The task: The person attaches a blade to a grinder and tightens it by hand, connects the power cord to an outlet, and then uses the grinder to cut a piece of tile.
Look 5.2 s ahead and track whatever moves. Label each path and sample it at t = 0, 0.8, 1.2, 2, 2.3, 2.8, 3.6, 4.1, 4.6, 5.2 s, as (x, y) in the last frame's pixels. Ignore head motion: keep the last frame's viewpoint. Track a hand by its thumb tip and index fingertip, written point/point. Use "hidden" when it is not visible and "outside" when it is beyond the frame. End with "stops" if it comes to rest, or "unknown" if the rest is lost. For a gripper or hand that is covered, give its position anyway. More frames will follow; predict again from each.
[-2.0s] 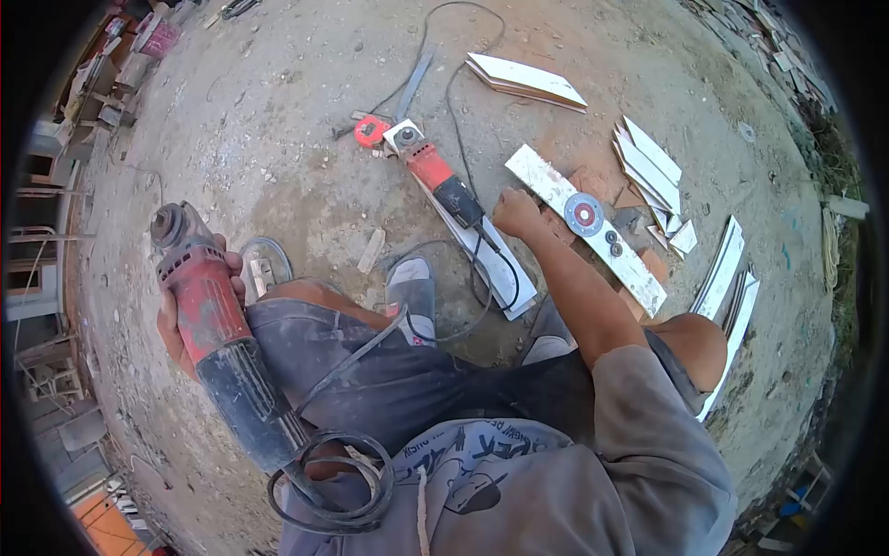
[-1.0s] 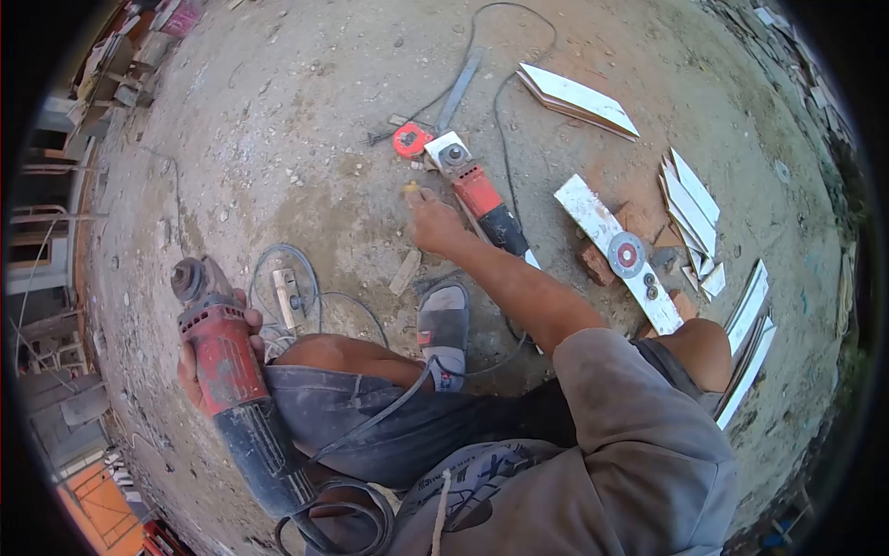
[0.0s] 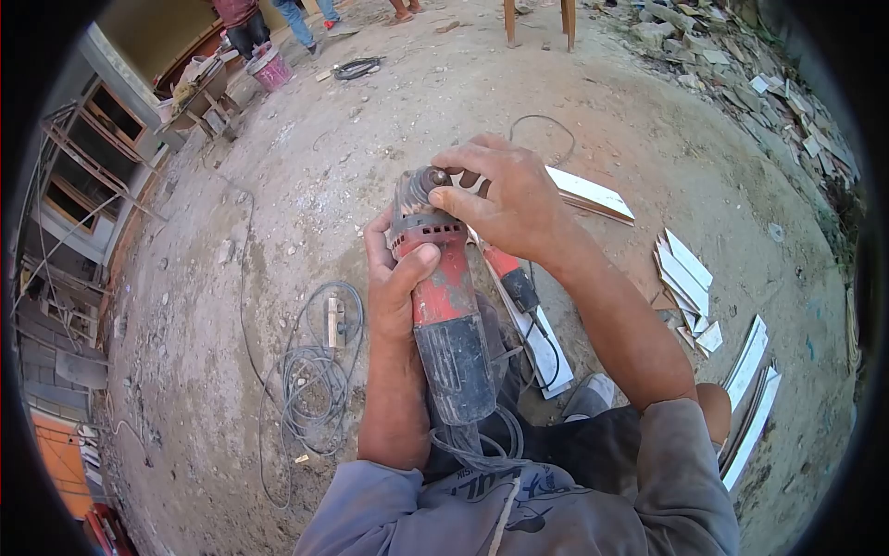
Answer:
large red and black angle grinder: (444, 309) (426, 309) (402, 305) (418, 298) (430, 296) (417, 295) stops
round grinder blade: (621, 312) (621, 312) (621, 312) (566, 199) (450, 185) (403, 181) (403, 184) (401, 184) stops
left hand: (429, 245)/(404, 205) (407, 241)/(402, 214) (382, 237)/(398, 215) (392, 232)/(406, 212) (408, 231)/(412, 204) (394, 237)/(392, 202) (388, 234)/(395, 209) (388, 237)/(392, 208) (383, 242)/(389, 209) (381, 240)/(387, 210)
right hand: (444, 199)/(443, 168) (482, 166)/(490, 143) (626, 297)/(638, 287) (588, 214)/(585, 201) (490, 213)/(472, 183) (420, 224)/(400, 186) (442, 221)/(417, 192) (447, 224)/(414, 193) (440, 238)/(410, 210) (387, 226)/(407, 148)

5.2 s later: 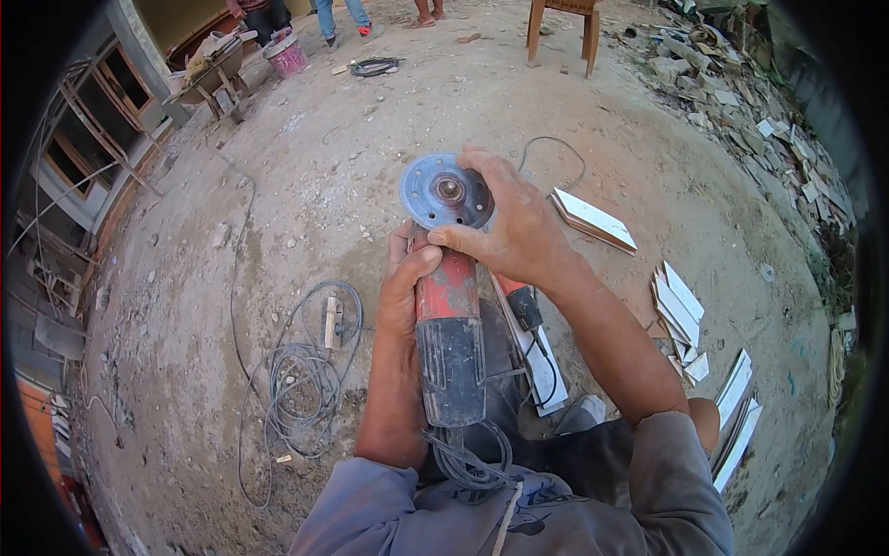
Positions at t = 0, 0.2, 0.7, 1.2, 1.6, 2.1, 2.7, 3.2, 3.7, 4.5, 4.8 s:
large red and black angle grinder: (449, 311) (446, 312) (447, 312) (446, 311) (442, 310) (436, 311) (386, 325) (388, 325) (400, 323) (406, 321) (415, 318)
round grinder blade: (446, 193) (446, 194) (447, 196) (444, 195) (437, 196) (432, 197) (380, 203) (382, 205) (394, 202) (399, 203) (408, 202)
metal flange nut: hidden hidden hidden hidden hidden hidden (640, 369) (641, 367) (638, 307) (613, 271) (607, 265)
left hand: (429, 247)/(428, 217) (428, 248)/(428, 218) (432, 252)/(426, 219) (432, 251)/(427, 222) (425, 253)/(425, 225) (414, 249)/(430, 216) (366, 254)/(406, 234) (374, 260)/(405, 229) (378, 251)/(413, 231) (381, 256)/(399, 222) (392, 253)/(408, 219)
right hand: (439, 235)/(467, 158) (437, 235)/(465, 161) (431, 234)/(474, 169) (425, 230)/(469, 174) (421, 234)/(454, 173) (445, 202)/(477, 148) (646, 361)/(646, 358) (635, 373)/(644, 366) (645, 310)/(634, 306) (615, 282)/(610, 265) (607, 276)/(610, 256)

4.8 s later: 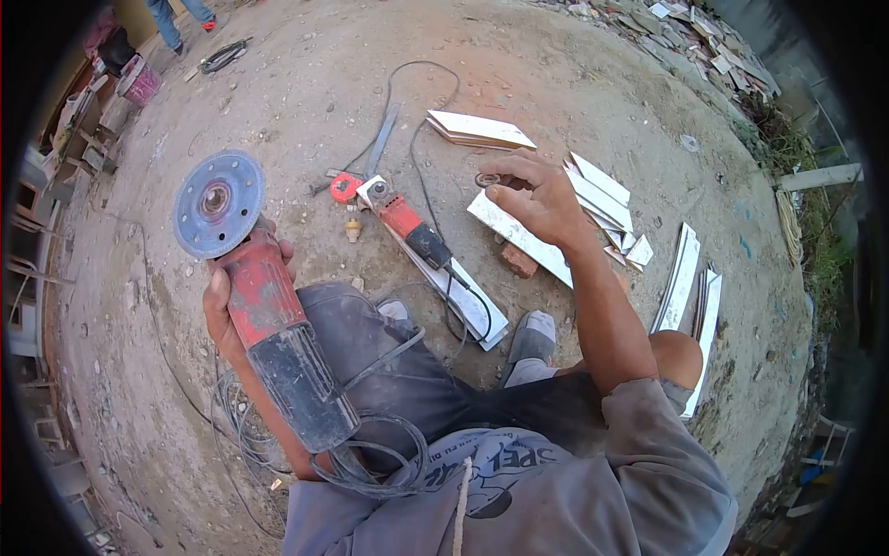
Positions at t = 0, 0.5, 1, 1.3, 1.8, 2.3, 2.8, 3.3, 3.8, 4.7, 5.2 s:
large red and black angle grinder: (275, 328) (295, 312) stops
round grinder blade: (218, 204) (242, 185) stops
metal flange nut: (488, 179) (253, 160) (226, 184) (221, 188) (226, 182) (224, 184) (220, 185) (221, 187) (234, 180) stops
left hand: (216, 273)/(233, 220) (235, 253)/(254, 210) (229, 256)/(246, 213) (230, 255)/(247, 215) (232, 254)/(249, 211) (240, 258)/(239, 217) (227, 259)/(241, 215) (233, 255)/(244, 218) (237, 251)/(247, 218) (243, 258)/(241, 221) (237, 259)/(240, 221)
right hand: (493, 191)/(490, 167) (259, 146)/(267, 146) (227, 161)/(232, 157) (228, 177)/(231, 165) (245, 186)/(234, 163) (228, 195)/(243, 166) (223, 188)/(246, 147) (214, 182)/(262, 156) (213, 162)/(263, 164) (220, 155)/(274, 153) (212, 159)/(268, 166)

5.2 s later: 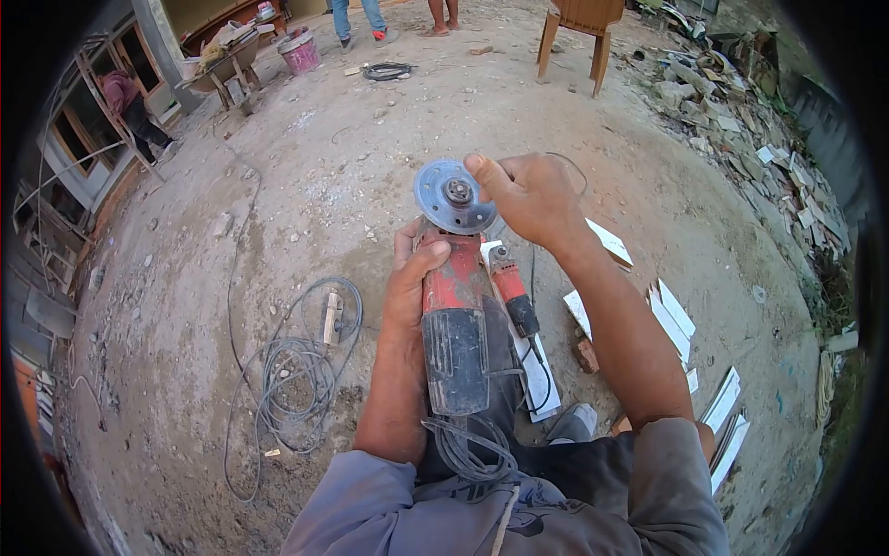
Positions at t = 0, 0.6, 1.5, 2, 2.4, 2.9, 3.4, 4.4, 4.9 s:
large red and black angle grinder: (454, 304) (454, 304) (456, 305) (458, 307) (457, 311) (449, 313) (439, 326) stops
round grinder blade: (456, 196) (453, 197) (456, 196) (455, 194) (454, 194) (442, 198) (450, 215) (466, 228) (474, 227)
left hand: (443, 243)/(436, 220) (442, 243)/(433, 220) (444, 244)/(434, 220) (443, 246)/(434, 218) (451, 254)/(436, 216) (439, 256)/(432, 218) (443, 257)/(448, 215) (457, 264)/(460, 222) (457, 264)/(465, 221)
right hand: (467, 168)/(488, 194) (462, 181)/(465, 175) (462, 192)/(484, 185) (444, 240)/(454, 163) (434, 237)/(446, 149) (427, 245)/(436, 150) (442, 261)/(430, 176) (449, 273)/(441, 180) (467, 242)/(458, 177)

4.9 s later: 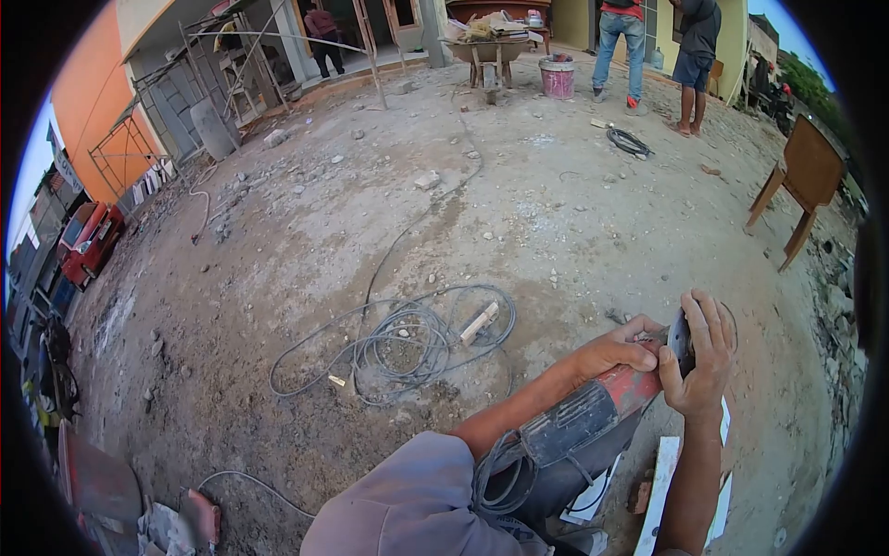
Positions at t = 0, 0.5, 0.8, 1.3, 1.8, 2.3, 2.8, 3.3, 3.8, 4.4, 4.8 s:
large red and black angle grinder: (604, 396) (608, 395) (615, 403) (628, 399) (659, 393) (586, 336) (530, 313) (538, 318) (536, 313) (548, 319) (549, 315)
round grinder blade: (679, 342) (680, 342) (685, 343) (670, 306) (714, 310) (610, 261) (538, 242) (541, 234) (537, 229) (546, 229) (550, 230)
metal flange nut: hidden hidden hidden (673, 303) (718, 305) hidden hidden hidden hidden hidden hidden
dark metal flange nut: hidden hidden hidden hidden (702, 546) (657, 528) hidden hidden hidden (641, 346) (662, 359)
small yellow grinding bit: hidden hidden hidden hidden (604, 365) (604, 365) (604, 365) (604, 365) (604, 362) (631, 332) (660, 352)
left hand: (650, 360)/(666, 330) (650, 359)/(663, 331) (659, 364)/(667, 332) (652, 345)/(633, 308) (677, 372)/(684, 364) (598, 293)/(611, 298) (527, 273)/(549, 283) (531, 267)/(553, 279) (531, 264)/(543, 278) (539, 269)/(555, 281) (545, 266)/(556, 281)
right hand: (668, 350)/(692, 298) (668, 347)/(693, 300) (670, 349)/(697, 301) (674, 381)/(706, 354) (642, 437)/(679, 399) (654, 525)/(663, 525) (679, 502)/(681, 503) (620, 362)/(612, 368) (600, 360)/(614, 364) (640, 327)/(630, 328) (662, 349)/(660, 357)

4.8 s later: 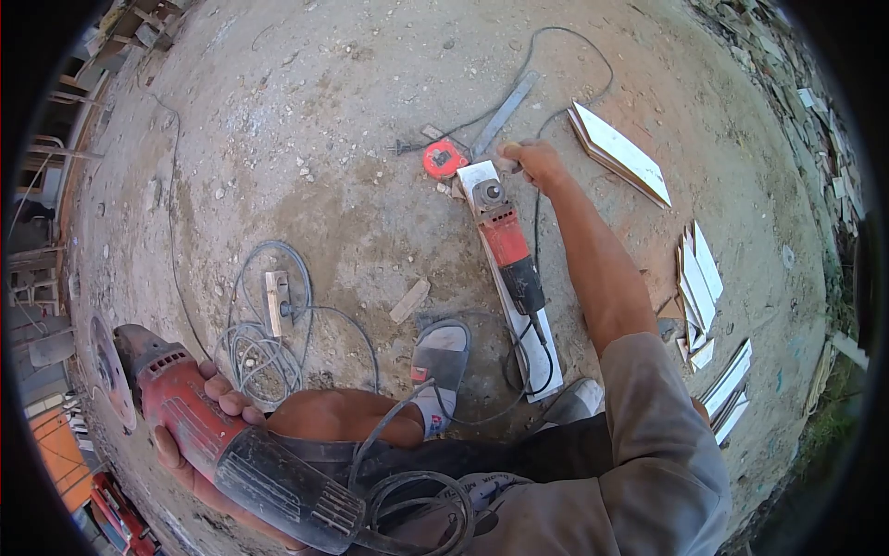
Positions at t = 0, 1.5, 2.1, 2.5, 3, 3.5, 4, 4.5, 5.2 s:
round grinder blade: (113, 373) (113, 380) (113, 379) (112, 379) (112, 379) (113, 374) (114, 353) (112, 377) (112, 383)
dark metal flange nut: (511, 165) (497, 191) (501, 187) (495, 192) (496, 192) (492, 191) (492, 191) (492, 191) hidden
small yellow grinding bit: (501, 154) (515, 173) (513, 173) (513, 174) (514, 175) (515, 176) (512, 174) (541, 173) (491, 190)
right hand: (502, 150)/(507, 159) (512, 191)/(506, 183) (512, 188)/(506, 181) (502, 197)/(503, 187) (493, 201)/(499, 182) (527, 183)/(536, 172) (507, 175)/(524, 166) (532, 189)/(541, 164) (509, 203)/(493, 181)

